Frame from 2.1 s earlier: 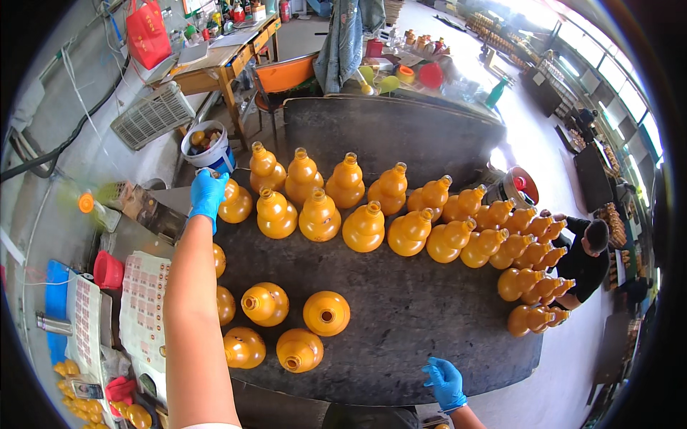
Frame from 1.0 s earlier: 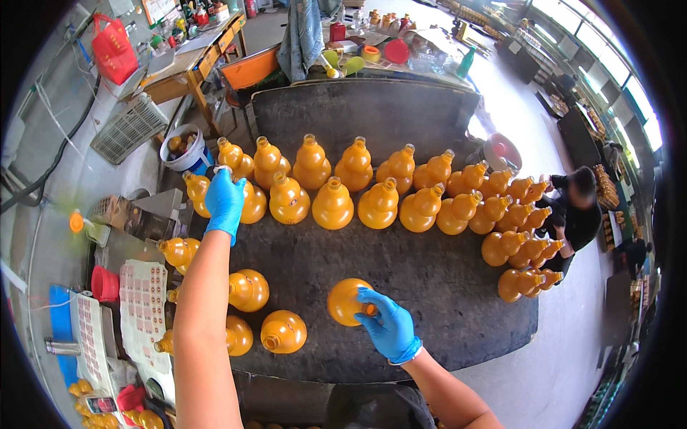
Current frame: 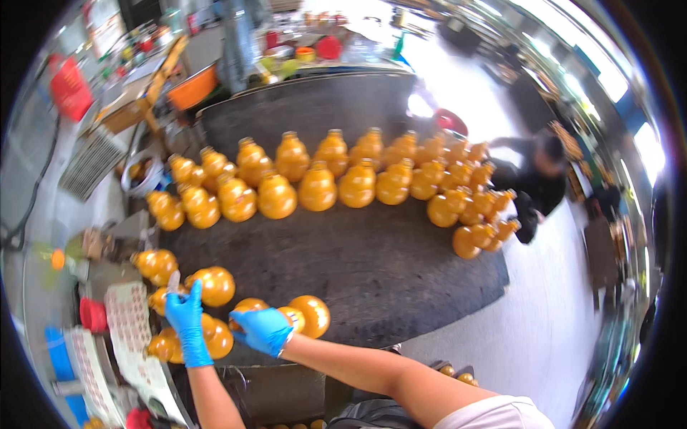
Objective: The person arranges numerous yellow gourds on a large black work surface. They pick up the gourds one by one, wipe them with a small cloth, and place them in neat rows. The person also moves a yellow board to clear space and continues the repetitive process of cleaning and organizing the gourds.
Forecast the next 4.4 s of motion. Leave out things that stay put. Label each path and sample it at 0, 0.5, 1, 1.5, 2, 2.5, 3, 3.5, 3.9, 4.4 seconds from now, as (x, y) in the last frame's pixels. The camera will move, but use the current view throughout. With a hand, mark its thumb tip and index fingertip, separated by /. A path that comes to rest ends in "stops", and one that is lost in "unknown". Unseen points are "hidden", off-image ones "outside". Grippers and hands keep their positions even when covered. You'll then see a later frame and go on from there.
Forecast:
small grey cloth: (174, 282) (210, 298) (433, 293) (488, 265) (491, 257) (489, 256) (484, 259) (451, 254) (462, 259) (475, 228)
yellow gourd bottle: (307, 316) (420, 332) (526, 305) (517, 293) (515, 293) (505, 294) (496, 290) stops
yellow gourd bottle: (249, 315) (379, 324) (508, 278) (505, 263) (506, 262) (508, 262) (508, 262) (508, 262) (514, 259) (535, 250)
yellow gourd bottle: (213, 286) (236, 296) (441, 297) (481, 272) stops
yellow gourd bottle: (214, 337) (229, 343) (423, 334) (457, 295) (460, 289) (461, 292) (472, 299) (447, 280) (459, 277) (455, 275)
left hand: (194, 284)/(180, 277) (227, 300)/(219, 291) (446, 304)/(440, 295) (495, 275)/(492, 266) (498, 267)/(494, 258) (498, 265)/(492, 260) (491, 274)/(490, 260) (458, 257)/(449, 242) (463, 262)/(465, 247) (476, 254)/(482, 222)
right hand: (232, 333)/(233, 320) (397, 343)/(396, 326) (523, 281)/(524, 273) (519, 259)/(518, 253) (518, 256)/(519, 250) (529, 277)/(526, 273) (512, 277)/(511, 271) (519, 267)/(529, 248) (506, 266)/(514, 248) (524, 251)/(533, 231)

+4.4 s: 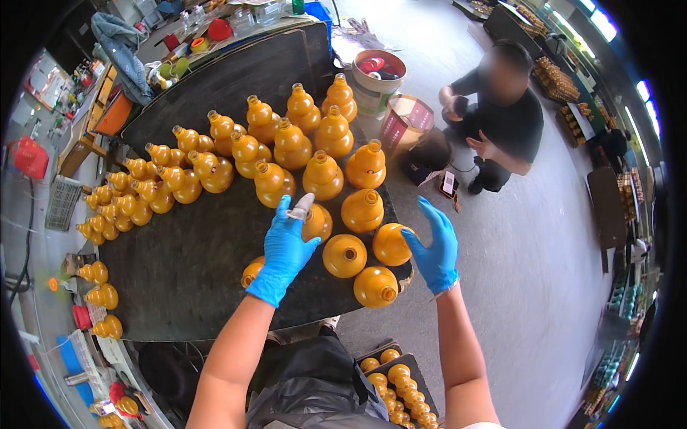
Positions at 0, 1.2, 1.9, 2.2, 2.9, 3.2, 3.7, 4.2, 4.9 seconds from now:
small grey cloth: (303, 206) (300, 203) (251, 267) (227, 254) (215, 178) (219, 176) (223, 182) (230, 173) (93, 325)
yellow gourd bottle: (255, 275) (255, 275) (267, 276) (253, 269) (234, 200) (239, 198) (240, 199) (243, 190) hidden
left hand: (316, 239)/(309, 196) (310, 232)/(305, 191) (270, 277)/(257, 266) (246, 257)/(237, 255) (232, 179)/(223, 181) (235, 177)/(224, 175) (240, 184)/(229, 180) (242, 182)/(234, 179) (97, 321)/(97, 323)
right hand: (404, 234)/(421, 200) (361, 206)/(364, 187) (352, 267)/(347, 246) (353, 255)/(351, 239) (340, 249)/(338, 221) (277, 188)/(264, 161) (272, 175)/(272, 164) (287, 167)/(287, 157) (177, 221)/(170, 210)

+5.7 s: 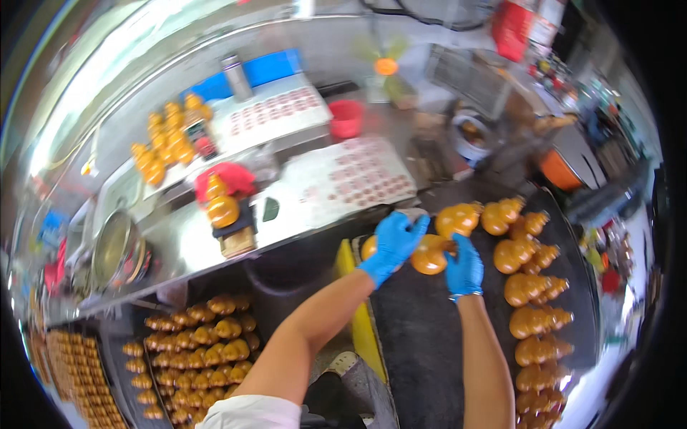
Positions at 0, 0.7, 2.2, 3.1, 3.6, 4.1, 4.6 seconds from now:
small grey cloth: (412, 214) (442, 179) outside outside outside outside outside
yellow gourd bottle: (457, 220) (440, 213) outside outside outside outside hidden
yellow gourd bottle: (430, 254) outside outside outside outside outside outside
yellow gourd bottle: (374, 250) (391, 223) outside outside outside outside outside
left hand: (427, 217)/(421, 214) (447, 197)/(444, 184) outside outside outside outside outside
right hand: (442, 252)/(448, 237) outside outside outside outside outside outside

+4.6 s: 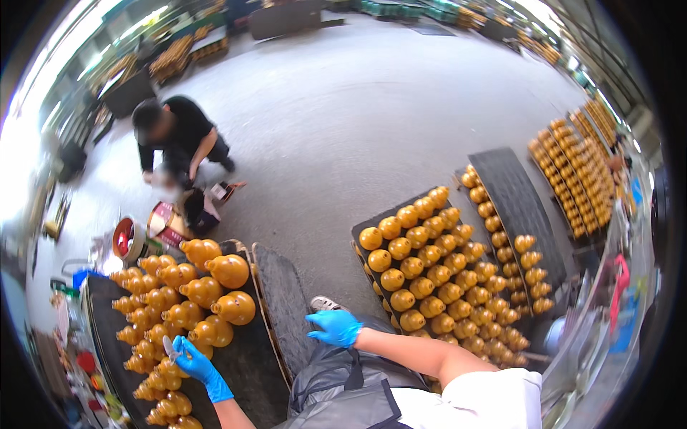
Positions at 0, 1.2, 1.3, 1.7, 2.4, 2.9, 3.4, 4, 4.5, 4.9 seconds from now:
small grey cloth: (170, 347) (357, 230) (362, 227) (349, 214) (365, 247) (438, 338) (506, 424) outside outside outside
yellow gourd bottle: (371, 238) (371, 238) (371, 238) (358, 239) (348, 268) (415, 354) outside outside outside outside
yellow gourd bottle: (379, 260) (379, 260) (379, 260) (370, 261) (375, 262) (437, 354) outside outside outside outside
yellow gourd bottle: (392, 280) (392, 280) (392, 280) (394, 281) (383, 279) (479, 371) outside outside stops
yellow gourd bottle: (403, 300) (403, 300) (403, 300) (399, 305) (389, 313) (463, 401) outside outside outside outside
left hand: (181, 340)/(165, 336) (363, 239)/(363, 227) (367, 234)/(367, 226) (353, 220)/(353, 214) (368, 253)/(368, 254) (448, 323)/(445, 319) outside/(504, 428) outside outside outside
right hand: (310, 336)/(308, 317) (396, 308)/(409, 298) (396, 304)/(405, 297) (393, 294)/(404, 287) (392, 279)/(388, 274) (474, 392)/(492, 384) outside outside outside outside

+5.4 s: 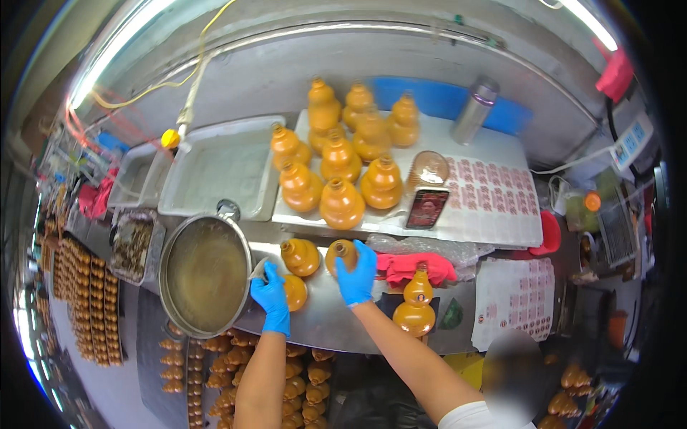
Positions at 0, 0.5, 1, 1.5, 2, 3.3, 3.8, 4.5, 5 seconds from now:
small grey cloth: (259, 269) (290, 347) outside outside outside outside outside (251, 322) (274, 329)
yellow gourd bottle: outside outside outside outside outside outside outside (290, 357) (309, 340)
yellow gourd bottle: outside outside outside outside outside outside (278, 413) (279, 321) (272, 319)
yellow gourd bottle: outside outside outside outside outside outside (280, 387) (315, 289) (314, 287)
yellow gourd bottle: outside outside outside outside outside outside (320, 402) (346, 317) (353, 304)
left hand: (268, 264)/(268, 259) (297, 346)/(296, 336) outside outside outside outside outside/(256, 428) (265, 319)/(256, 313) (288, 327)/(275, 314)
right hand: (339, 259)/(356, 244) (294, 307)/(304, 268) (315, 274)/(324, 247) outside outside outside (289, 406)/(283, 393) (318, 295)/(321, 276) (352, 320)/(362, 301)

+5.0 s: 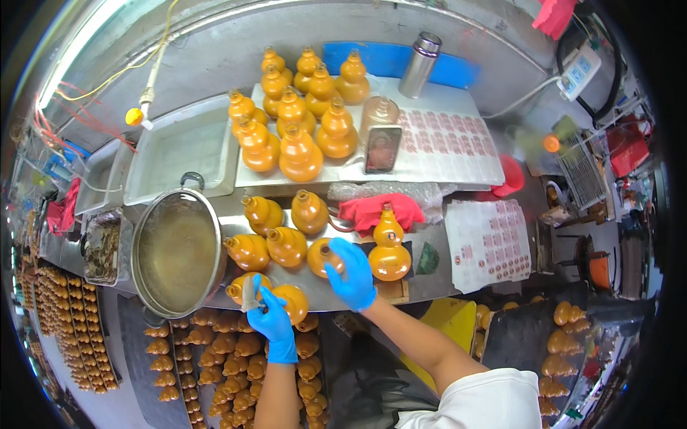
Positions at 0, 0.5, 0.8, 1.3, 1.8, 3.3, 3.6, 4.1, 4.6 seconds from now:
small grey cloth: (250, 294) (247, 304) (261, 391) outside outside outside outside outside outside
yellow board: (444, 335) (437, 346) (437, 338) (432, 335) (431, 334) (432, 341) (431, 341) (433, 338) (425, 346)
left hand: (263, 289)/(248, 277) (269, 298)/(241, 287) (279, 388)/(264, 380) outside outside outside outside outside outside/(284, 428)
right hand: (326, 268)/(333, 245) (434, 372)/(442, 358) (445, 366)/(463, 357) (451, 351)/(466, 346) (446, 355)/(464, 348) (452, 362)/(461, 344) (449, 359)/(458, 344) (442, 359)/(457, 348) (432, 370)/(434, 369)

